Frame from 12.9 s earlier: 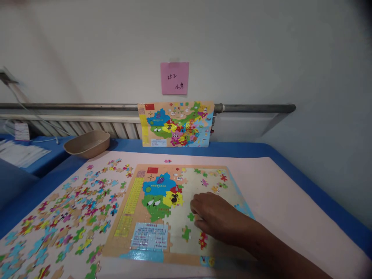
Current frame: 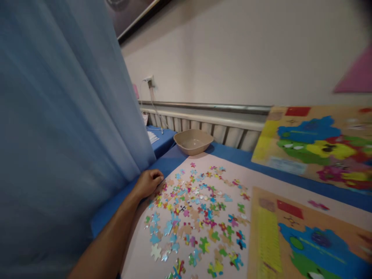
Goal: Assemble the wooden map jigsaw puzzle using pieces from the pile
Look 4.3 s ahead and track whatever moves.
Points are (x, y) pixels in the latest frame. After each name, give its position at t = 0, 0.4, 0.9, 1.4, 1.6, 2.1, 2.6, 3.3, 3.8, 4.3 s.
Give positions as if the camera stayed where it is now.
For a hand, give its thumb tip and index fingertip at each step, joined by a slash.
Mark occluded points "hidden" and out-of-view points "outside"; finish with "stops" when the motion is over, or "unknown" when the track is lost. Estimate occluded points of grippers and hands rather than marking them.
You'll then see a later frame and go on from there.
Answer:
left hand: (163, 178)/(164, 181) (191, 192)/(195, 194) unknown

